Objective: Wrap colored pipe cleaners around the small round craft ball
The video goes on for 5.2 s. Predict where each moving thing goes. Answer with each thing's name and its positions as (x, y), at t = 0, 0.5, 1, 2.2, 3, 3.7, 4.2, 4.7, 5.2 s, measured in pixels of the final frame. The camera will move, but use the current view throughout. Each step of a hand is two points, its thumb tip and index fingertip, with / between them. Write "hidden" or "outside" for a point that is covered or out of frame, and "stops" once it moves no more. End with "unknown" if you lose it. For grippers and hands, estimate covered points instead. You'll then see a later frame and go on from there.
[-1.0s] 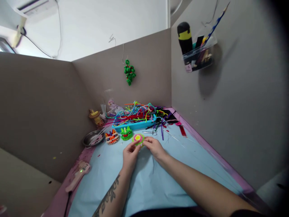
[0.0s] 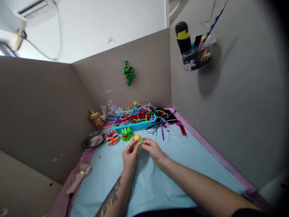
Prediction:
left hand: (139, 145)/(137, 140) (143, 148)/(142, 142) (136, 143)/(132, 137) (137, 143)/(133, 141) (136, 143)/(132, 138) (142, 147)/(134, 139) (140, 147)/(133, 139) (141, 148)/(135, 139) (134, 148)/(133, 137)

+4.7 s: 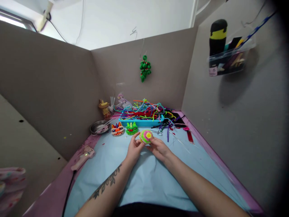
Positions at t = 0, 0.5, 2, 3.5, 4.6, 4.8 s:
left hand: (146, 142)/(141, 133) (140, 141)/(140, 131) (137, 137)/(137, 138) (148, 150)/(141, 130) (145, 142)/(145, 144) (140, 138)/(142, 141)
right hand: (150, 136)/(147, 137) (150, 140)/(144, 139) (147, 143)/(147, 136) (146, 146)/(145, 138) (147, 141)/(144, 141) (151, 139)/(147, 135)

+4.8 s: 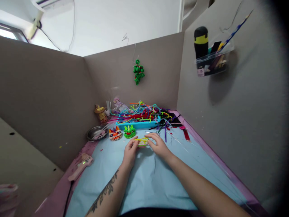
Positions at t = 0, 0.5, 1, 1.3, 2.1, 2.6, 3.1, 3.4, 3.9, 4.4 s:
left hand: (138, 141)/(140, 144) (144, 146)/(142, 146) (141, 143)/(139, 141) (140, 143)/(142, 147) (143, 146)/(144, 148) (143, 146)/(145, 147) (143, 147)/(144, 150) (143, 147)/(145, 148) (144, 148)/(145, 150) (142, 147)/(144, 150)
right hand: (149, 141)/(144, 137) (145, 142)/(144, 144) (146, 140)/(147, 144) (149, 136)/(144, 140) (145, 144)/(144, 144) (146, 145)/(146, 146) (145, 146)/(145, 148) (145, 142)/(146, 147) (146, 144)/(147, 148) (146, 144)/(145, 145)

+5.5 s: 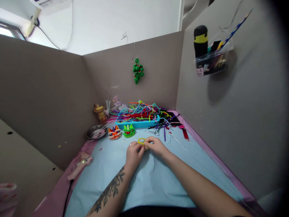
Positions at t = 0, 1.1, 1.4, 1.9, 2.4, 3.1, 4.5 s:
left hand: (144, 147)/(145, 149) (139, 142)/(140, 143) (139, 142)/(140, 139) (139, 142)/(140, 141) (142, 145)/(143, 145) (148, 152)/(143, 144) (139, 142)/(142, 144)
right hand: (145, 142)/(146, 146) (146, 145)/(145, 137) (144, 147)/(142, 138) (144, 147)/(143, 140) (146, 142)/(145, 143) (145, 143)/(145, 144) (145, 142)/(147, 144)

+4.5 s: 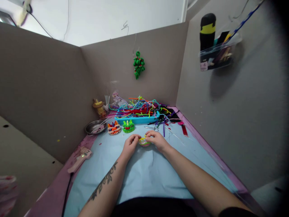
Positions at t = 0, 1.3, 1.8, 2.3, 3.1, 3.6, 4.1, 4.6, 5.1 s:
left hand: (139, 138)/(141, 139) (141, 142)/(145, 141) stops
right hand: (145, 138)/(146, 140) (144, 140)/(146, 143) (144, 140)/(142, 143) (146, 141)/(145, 142) (144, 142)/(142, 144) (146, 139)/(145, 142) stops

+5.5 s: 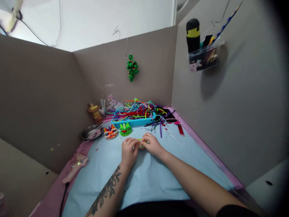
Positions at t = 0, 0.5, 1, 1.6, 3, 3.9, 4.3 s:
round pink, green and yellow pipe cleaner craft: (141, 144) (140, 139) (142, 146) (141, 145) (136, 139) (139, 138) (139, 138)
left hand: (139, 143)/(141, 144) (139, 144)/(139, 147) (138, 144)/(140, 144) (135, 140)/(135, 143) (131, 137)/(131, 139) (136, 142)/(138, 137) (135, 141)/(135, 137)
right hand: (143, 142)/(141, 145) (142, 143)/(140, 146) (142, 143)/(142, 145) (143, 138)/(141, 130) (140, 147)/(140, 130) (142, 136)/(142, 132) (144, 133)/(145, 133)

